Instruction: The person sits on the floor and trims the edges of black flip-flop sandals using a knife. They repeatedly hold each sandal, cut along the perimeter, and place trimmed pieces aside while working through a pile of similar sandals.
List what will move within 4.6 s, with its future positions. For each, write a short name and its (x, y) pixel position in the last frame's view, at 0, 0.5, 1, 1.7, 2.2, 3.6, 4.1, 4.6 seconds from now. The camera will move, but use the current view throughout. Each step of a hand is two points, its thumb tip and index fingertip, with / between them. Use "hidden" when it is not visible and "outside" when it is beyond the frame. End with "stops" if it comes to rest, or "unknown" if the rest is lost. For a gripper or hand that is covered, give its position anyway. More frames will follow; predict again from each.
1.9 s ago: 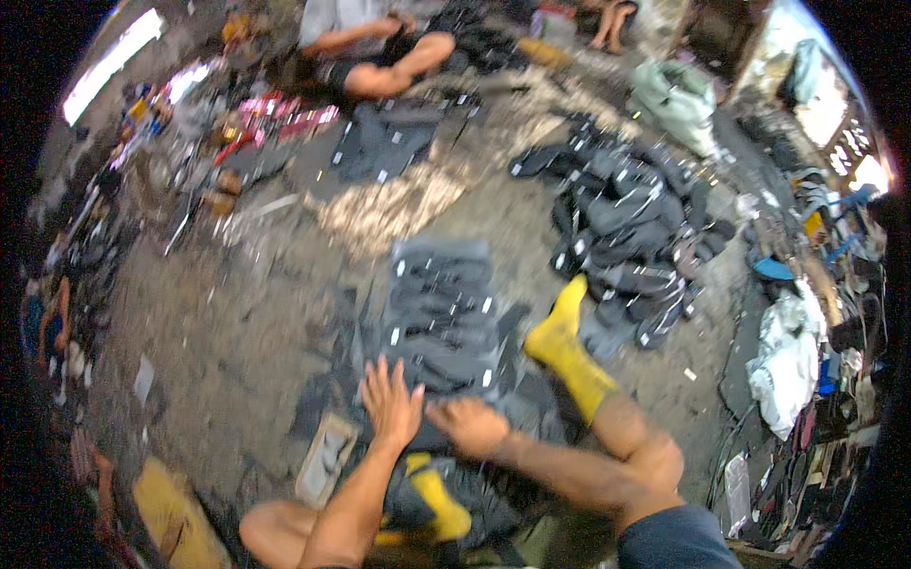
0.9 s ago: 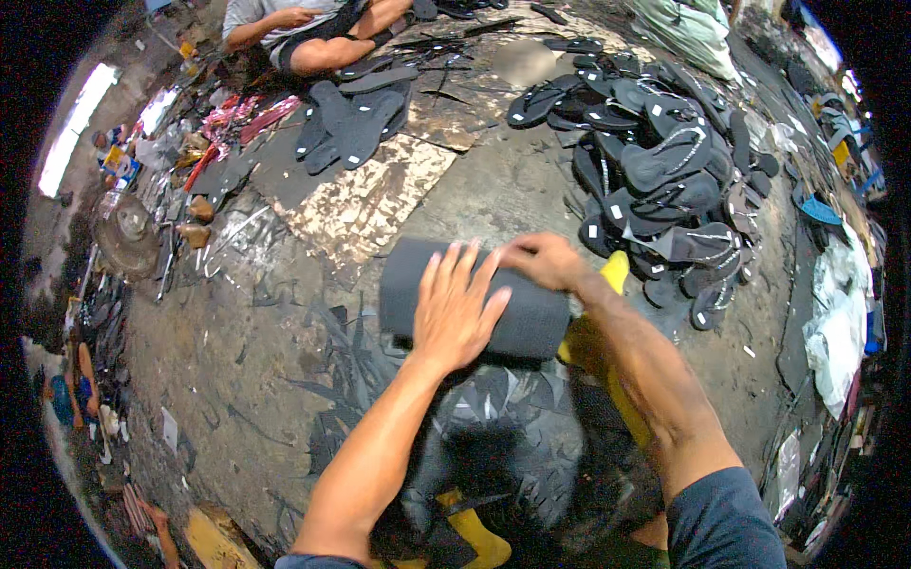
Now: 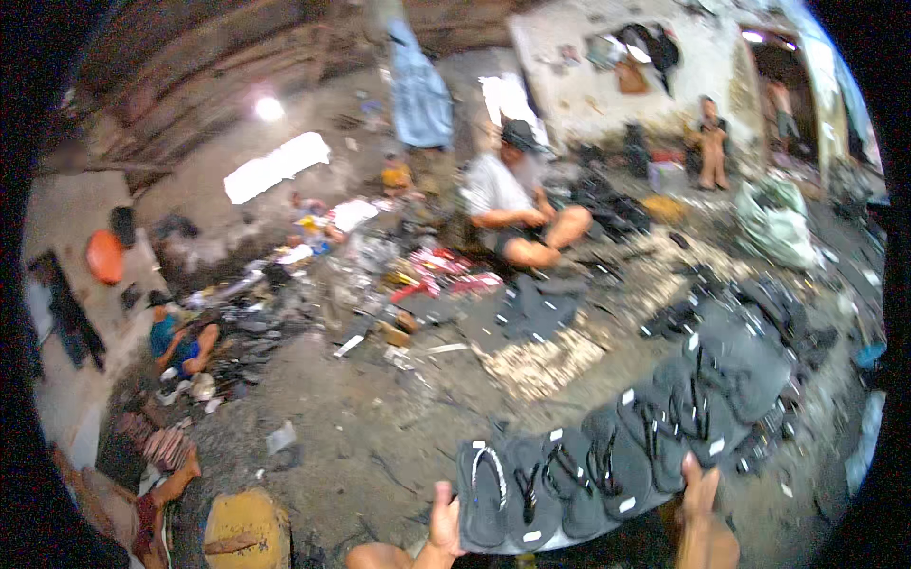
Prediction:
rubber sheet of black flip-flops: (626, 452) (677, 497) (655, 514) (650, 513) (666, 507) stops
long knife with wooden handle: hidden outside outside outside hidden outside outside (513, 545)
black flip-flop with silver strap: (484, 494) (565, 509) (567, 534) (564, 532) (549, 542) outside outside (452, 540)
black flip-flop with black strap: (531, 494) (624, 507) (615, 525) (620, 517) (603, 526) stops
black flip-flop with black strap: (574, 481) (662, 498) (655, 511) (656, 507) (641, 514) stops
black flip-flop with black strap: (618, 461) (694, 494) (689, 494) (687, 496) (677, 497) stops
left hand: (441, 479)/(494, 476) (564, 512)/(577, 511) (578, 539)/(557, 542) (570, 535)/(566, 531) (551, 546)/(551, 542) outside outside (469, 561)/(472, 550)
right hand: (688, 455)/(692, 443) outside outside outside (575, 507)/(582, 501) outside outside outside/(538, 562)

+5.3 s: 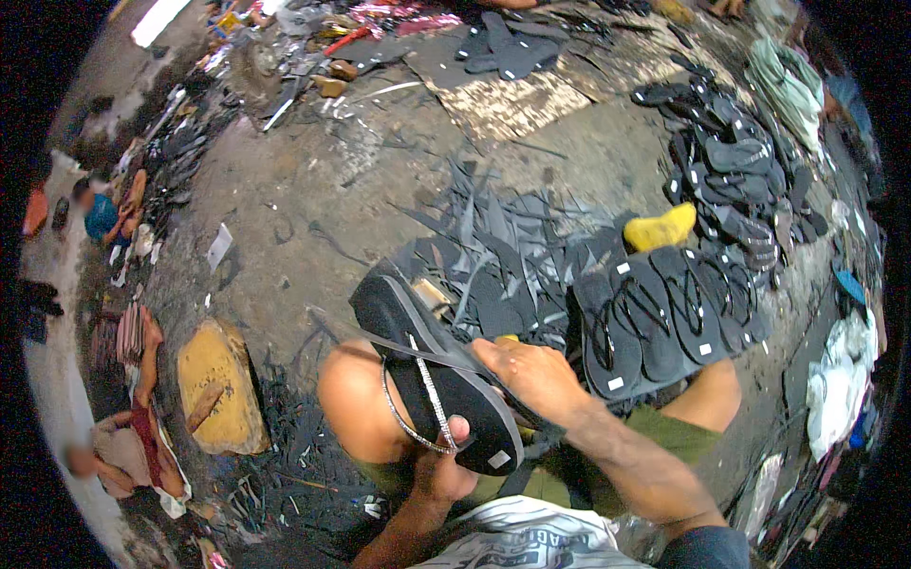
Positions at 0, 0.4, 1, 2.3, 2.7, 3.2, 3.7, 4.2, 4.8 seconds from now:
long knife with wooden handle: (434, 358) (438, 204) (497, 402) (603, 345) (479, 371) (503, 271) (778, 248) (638, 421) (603, 320)
black flip-flop with silver strap: (434, 377) (434, 381) (453, 447) (446, 349) (426, 348) (509, 374) (796, 156) hidden hidden
black flip-flop with black strap: (605, 334) (605, 334) (605, 334) (605, 334) (605, 334) (605, 334) (602, 337) (600, 322) (582, 324)
black flip-flop with black strap: (648, 319) (648, 319) (648, 319) (648, 319) (648, 319) (648, 319) (648, 319) (649, 302) (602, 318)
black flip-flop with black strap: (689, 304) (689, 304) (689, 304) (689, 304) (689, 304) (689, 304) (687, 303) (685, 302) (649, 314)
left hand: (457, 426)/(479, 401) (461, 441)/(466, 432) (439, 385)/(456, 378) (308, 449)/(421, 353) (443, 373)/(447, 349) (447, 360)/(440, 337) (570, 346)/(574, 350) (593, 291)/(588, 303) (571, 309)/(558, 303)
right hand: (487, 378)/(480, 356) (432, 215)/(442, 199) (529, 436)/(525, 406) (575, 387)/(564, 328) (517, 414)/(512, 381) (491, 328)/(495, 318) (754, 259)/(738, 251) (631, 460)/(642, 446) (624, 333)/(610, 315)

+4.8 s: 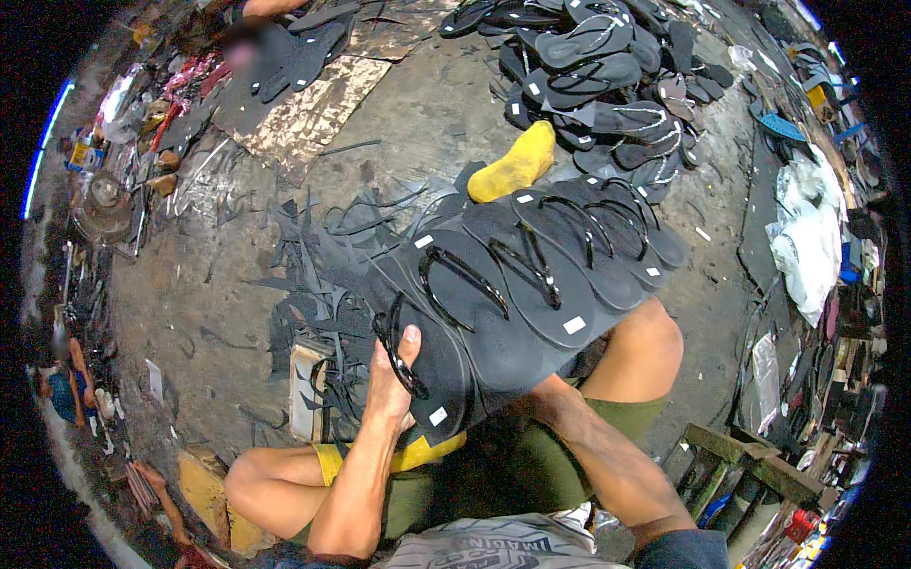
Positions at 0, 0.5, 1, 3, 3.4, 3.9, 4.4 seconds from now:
long knife with wooden handle: (451, 334) (370, 258) (367, 446) (367, 430) (318, 426) (242, 354) (367, 465)
black flip-flop with black strap: (423, 356) (369, 425) (267, 564) (231, 509) (226, 501) (219, 518) outside
black flip-flop with black strap: (477, 306) (500, 305) stops
black flip-flop with black strap: (534, 273) (521, 291) stops
left hand: (418, 332)/(415, 318) (376, 420)/(372, 391) (279, 473)/(303, 452) (282, 467)/(286, 437) (297, 466)/(302, 440) (327, 491)/(303, 450) (270, 493)/(279, 462)
right hand: (487, 335)/(467, 316) (360, 283)/(369, 293) (399, 475)/(387, 446) (401, 458)/(369, 433) (374, 430)/(350, 416) (222, 380)/(241, 380) (408, 496)/(395, 475)

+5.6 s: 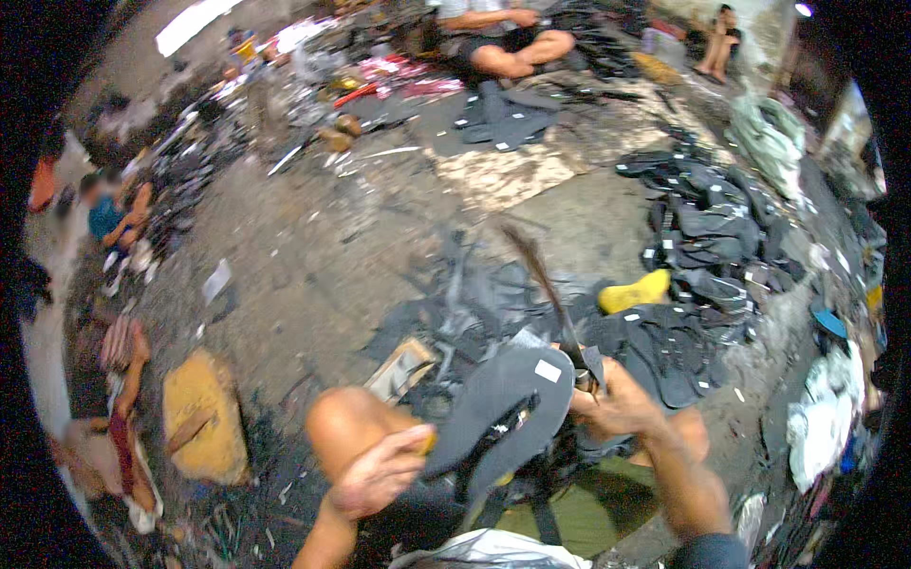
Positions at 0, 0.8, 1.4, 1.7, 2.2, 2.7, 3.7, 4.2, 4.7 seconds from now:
rubber sheet of black flip-flops: (658, 356) (658, 356) (658, 356) (626, 373) (629, 364) (631, 371) (646, 370) stops
long knife with wooden handle: (555, 310) (498, 415) (487, 370) (736, 295) (612, 451) (572, 425) (502, 343) (458, 444) (389, 432)
black flip-flop with black strap: (498, 415) (447, 393) (453, 391) (723, 234) hidden hidden hidden hidden hidden
black flip-flop with black strap: (619, 353) (619, 353) (619, 353) (594, 390) (587, 369) (603, 366) (487, 422) (424, 462) (421, 447)
black flip-flop with black strap: (655, 358) (655, 358) (655, 358) (655, 358) (638, 354) (631, 358) (610, 374) stops
left hand: (383, 480)/(424, 407) (435, 419)/(449, 400) (427, 424)/(449, 413) (583, 409)/(558, 407) (577, 378)/(567, 394) (567, 377)/(565, 385) (419, 380)/(439, 374) (407, 436)/(409, 430) (411, 458)/(412, 425)
right hand: (543, 400)/(532, 379) (520, 447)/(517, 418) (490, 395)/(493, 416) (709, 297)/(695, 299) (613, 487)/(619, 481) (571, 420)/(571, 409) (490, 420)/(498, 401) (498, 480)/(494, 457) (464, 460)/(453, 430)

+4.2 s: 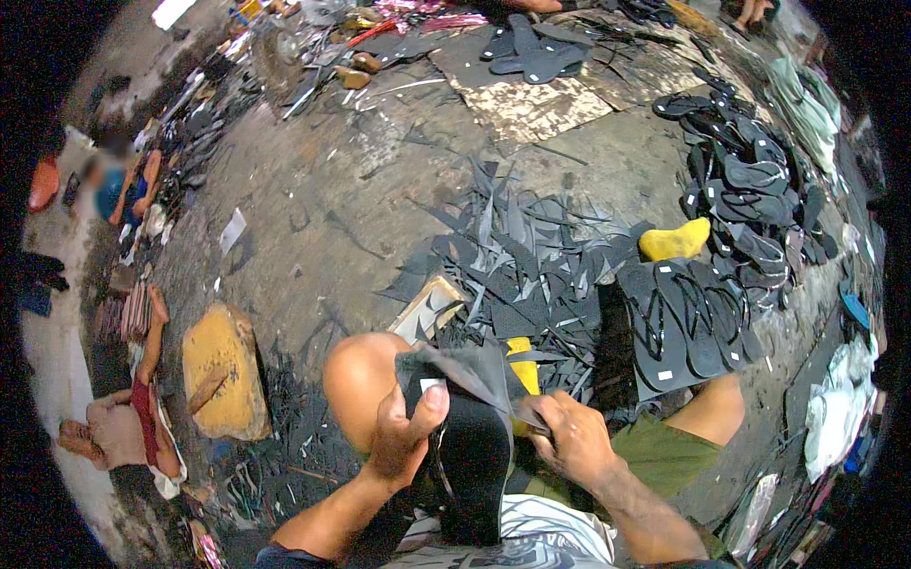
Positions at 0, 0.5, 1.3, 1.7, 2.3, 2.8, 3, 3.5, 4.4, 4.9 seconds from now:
long knife with wooden handle: (491, 395) (416, 386) (412, 423) (474, 406) (533, 388) (477, 377) (460, 378) (467, 393) (527, 237) (521, 396)
black flip-flop with black strap: (467, 441) (465, 439) (488, 478) (529, 497) (469, 375) (450, 377) (446, 375) (447, 387) (507, 391) (485, 450)
left hand: (437, 390)/(439, 381) (442, 418)/(443, 377) (477, 450)/(472, 440) (501, 447)/(500, 420) (449, 388)/(468, 363) (451, 409)/(455, 384) (433, 406)/(454, 388) (451, 429)/(465, 402) (478, 453)/(494, 410) (471, 377)/(481, 374)
right hand: (533, 437)/(530, 412) (500, 417)/(490, 382) (519, 427)/(500, 403) (552, 415)/(528, 395) (555, 441)/(560, 403) (540, 431)/(533, 390) (518, 422)/(514, 394) (518, 419)/(510, 395) (507, 311)/(507, 302) (541, 429)/(544, 400)

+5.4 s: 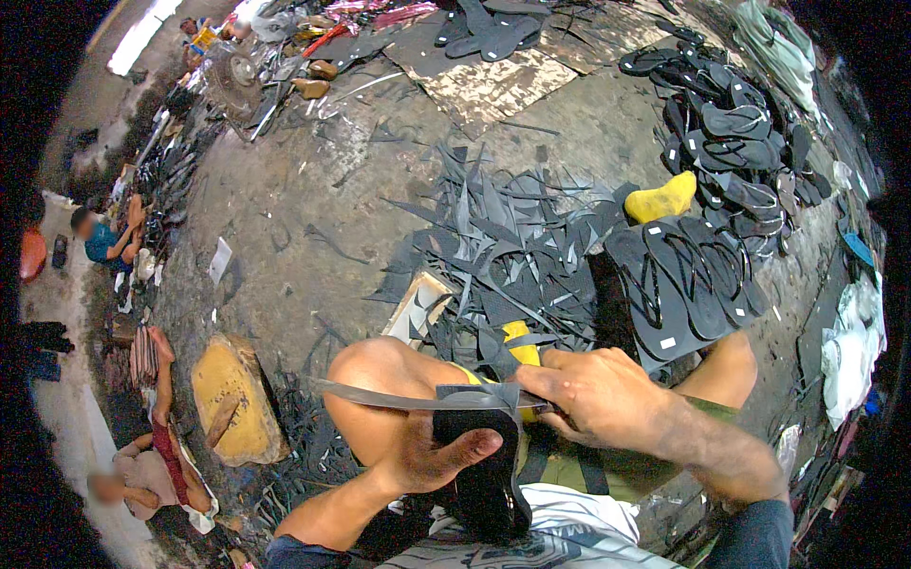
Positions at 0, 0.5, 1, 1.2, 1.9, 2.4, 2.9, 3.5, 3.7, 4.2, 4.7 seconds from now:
rubber sheet of black flip-flops: (683, 289) (683, 289) (683, 289) (683, 289) (683, 289) (671, 285) (660, 292) (683, 273) stops
long knife with wooden handle: (444, 403) (495, 366) (509, 325) (502, 349) (736, 241) (722, 370) (635, 357) (582, 228) (580, 217) (505, 370) (443, 397)
black flip-flop with black strap: (481, 462) (518, 446) (423, 343) (436, 351) (682, 227) hidden hidden hidden hidden hidden hidden
black flip-flop with black strap: (645, 294) (645, 294) (645, 294) (645, 294) (635, 292) (630, 290) (602, 301) (607, 322) (533, 315) (457, 433) (474, 452)
left hand: (495, 434)/(493, 413) (505, 444)/(523, 396) (438, 342)/(472, 312) (452, 359)/(481, 334) (588, 294)/(579, 284) (639, 275)/(623, 282) (611, 280)/(595, 283) (606, 324)/(589, 311) (526, 336)/(518, 320) (444, 354)/(459, 341) (492, 418)/(489, 403)
right hand: (539, 414)/(527, 386) (591, 384)/(541, 350) (547, 386)/(544, 335) (545, 391)/(535, 354) (707, 246)/(689, 267) (705, 389)/(707, 376) (633, 369)/(640, 366) (580, 251)/(583, 257) (574, 239)/(558, 259) (538, 416)/(541, 380) (535, 407)/(522, 379)

